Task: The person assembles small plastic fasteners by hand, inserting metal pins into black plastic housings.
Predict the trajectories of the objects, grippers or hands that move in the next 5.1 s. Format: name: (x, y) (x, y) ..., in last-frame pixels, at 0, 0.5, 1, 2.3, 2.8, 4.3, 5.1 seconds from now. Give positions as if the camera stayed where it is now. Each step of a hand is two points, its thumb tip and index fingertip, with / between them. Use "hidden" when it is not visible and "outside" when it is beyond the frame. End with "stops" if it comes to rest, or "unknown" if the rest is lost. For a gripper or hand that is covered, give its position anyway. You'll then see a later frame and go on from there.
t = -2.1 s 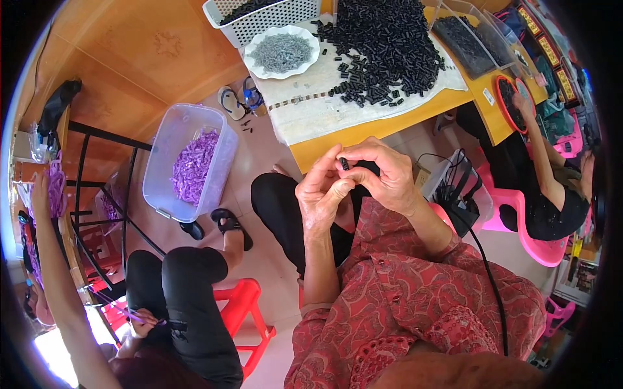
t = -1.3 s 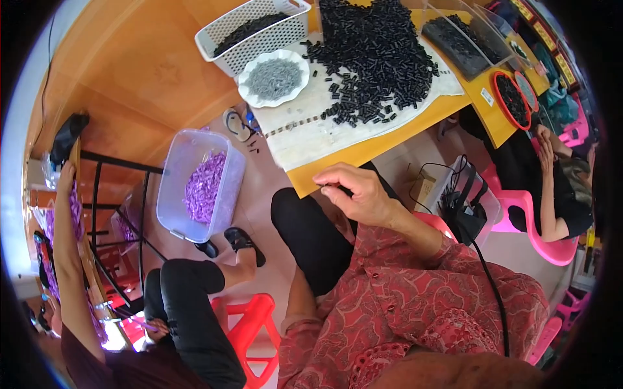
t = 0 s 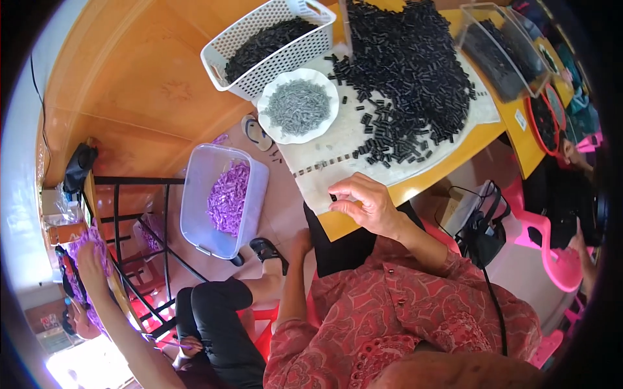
left hand: (315, 230)/(310, 233) (315, 200)/(320, 186) (327, 200)/(325, 184) (283, 122)/(281, 114) (275, 66)/(271, 64) (343, 174)/(343, 166) unknown
right hand: (334, 207)/(337, 193) (335, 211)/(335, 194) (336, 208)/(332, 192) (345, 202)/(344, 195) (361, 181)/(361, 175) (402, 111)/(402, 106) (403, 113)/(404, 109)

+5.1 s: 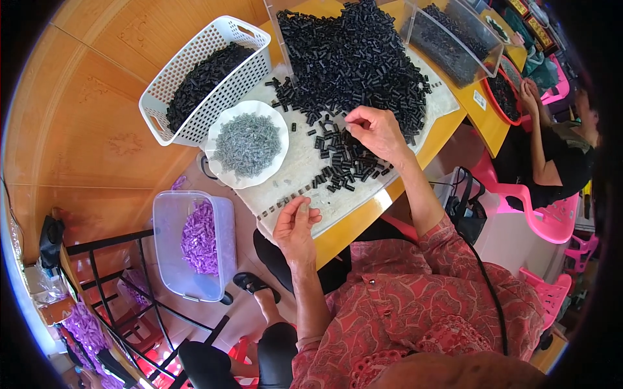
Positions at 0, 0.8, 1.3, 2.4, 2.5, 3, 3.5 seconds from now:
black plastic fastener housing: hidden hidden hidden (324, 211) (324, 214) (308, 221) (298, 226)
small black plastic insert: hidden hidden hidden (337, 216) (335, 216) (323, 211) (309, 206)
right hand: (352, 125)/(352, 121) (344, 114)/(343, 111) (344, 166)/(337, 160) (347, 216)/(340, 209) (345, 218)/(339, 212) (334, 215)/(328, 209) (318, 203)/(311, 202)

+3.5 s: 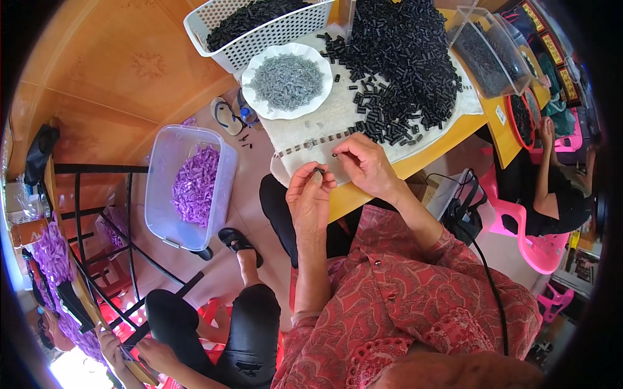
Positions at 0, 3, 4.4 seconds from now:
small metal pin: hidden (327, 131) (331, 172)
right hand: (344, 154)/(338, 150) (335, 131)/(336, 127) (341, 173)/(341, 169)

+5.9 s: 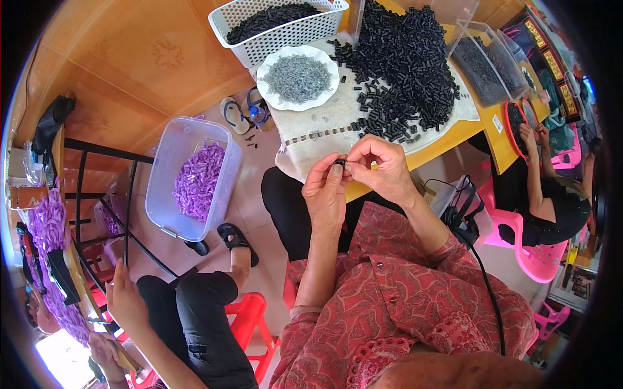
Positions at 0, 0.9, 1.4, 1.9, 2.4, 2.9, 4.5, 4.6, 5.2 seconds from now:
black plastic fastener housing: (340, 162) (337, 163) (337, 162) (340, 165) (341, 166) (344, 169) (348, 174) (348, 174) (354, 173)
left hand: (336, 168)/(333, 154) (331, 168)/(330, 154) (333, 169)/(331, 154) (336, 170)/(333, 156) (338, 173)/(333, 157) (341, 175)/(336, 160) (343, 175)/(336, 151) (343, 175)/(336, 151) (358, 191)/(346, 156)
right hand: (350, 164)/(354, 161) (360, 164)/(355, 157) (358, 170)/(354, 163) (351, 172)/(352, 165) (352, 171)/(356, 167) (354, 173)/(358, 170) (352, 187)/(349, 165) (352, 187)/(349, 166) (357, 181)/(360, 167)

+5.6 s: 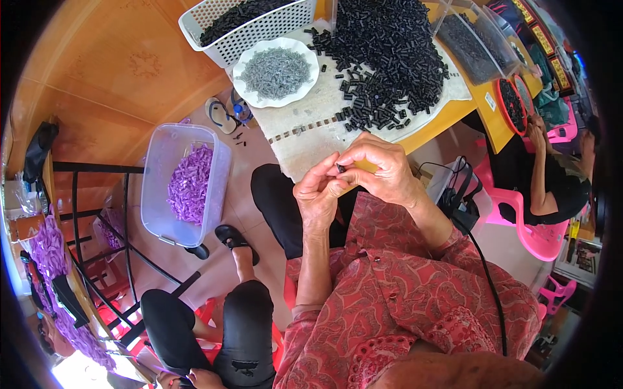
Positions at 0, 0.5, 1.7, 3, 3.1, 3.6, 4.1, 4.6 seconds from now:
left hand: (343, 184)/(329, 154) (324, 164)/(319, 147) (316, 109)/(305, 90) (394, 232)/(344, 176) (362, 231)/(310, 163) (299, 214)/(288, 184) (354, 255)/(318, 172) (364, 207)/(333, 175)
right hand: (343, 176)/(347, 162) (343, 173)/(333, 156) (363, 154)/(341, 118) (354, 168)/(303, 139) (358, 256)/(345, 177) (335, 227)/(333, 154) (339, 255)/(323, 199) (328, 189)/(310, 136)

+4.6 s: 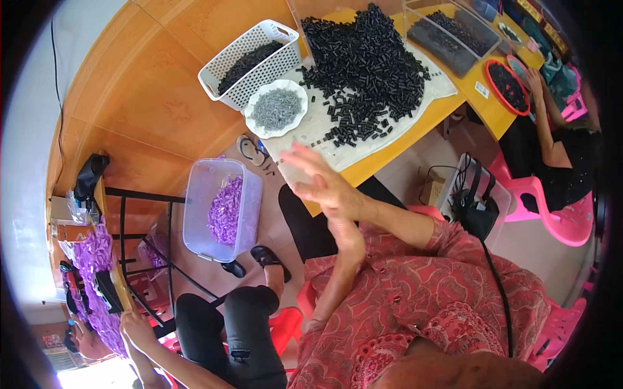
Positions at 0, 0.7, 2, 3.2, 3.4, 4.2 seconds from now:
left hand: (338, 203)/(319, 183) (337, 182)/(319, 165) (339, 174)/(340, 168) unknown
right hand: (295, 187)/(285, 152) (294, 169)/(282, 147) (347, 90)/(330, 84) (329, 116)/(327, 113) (316, 120)/(315, 118) (320, 126)/(317, 123)

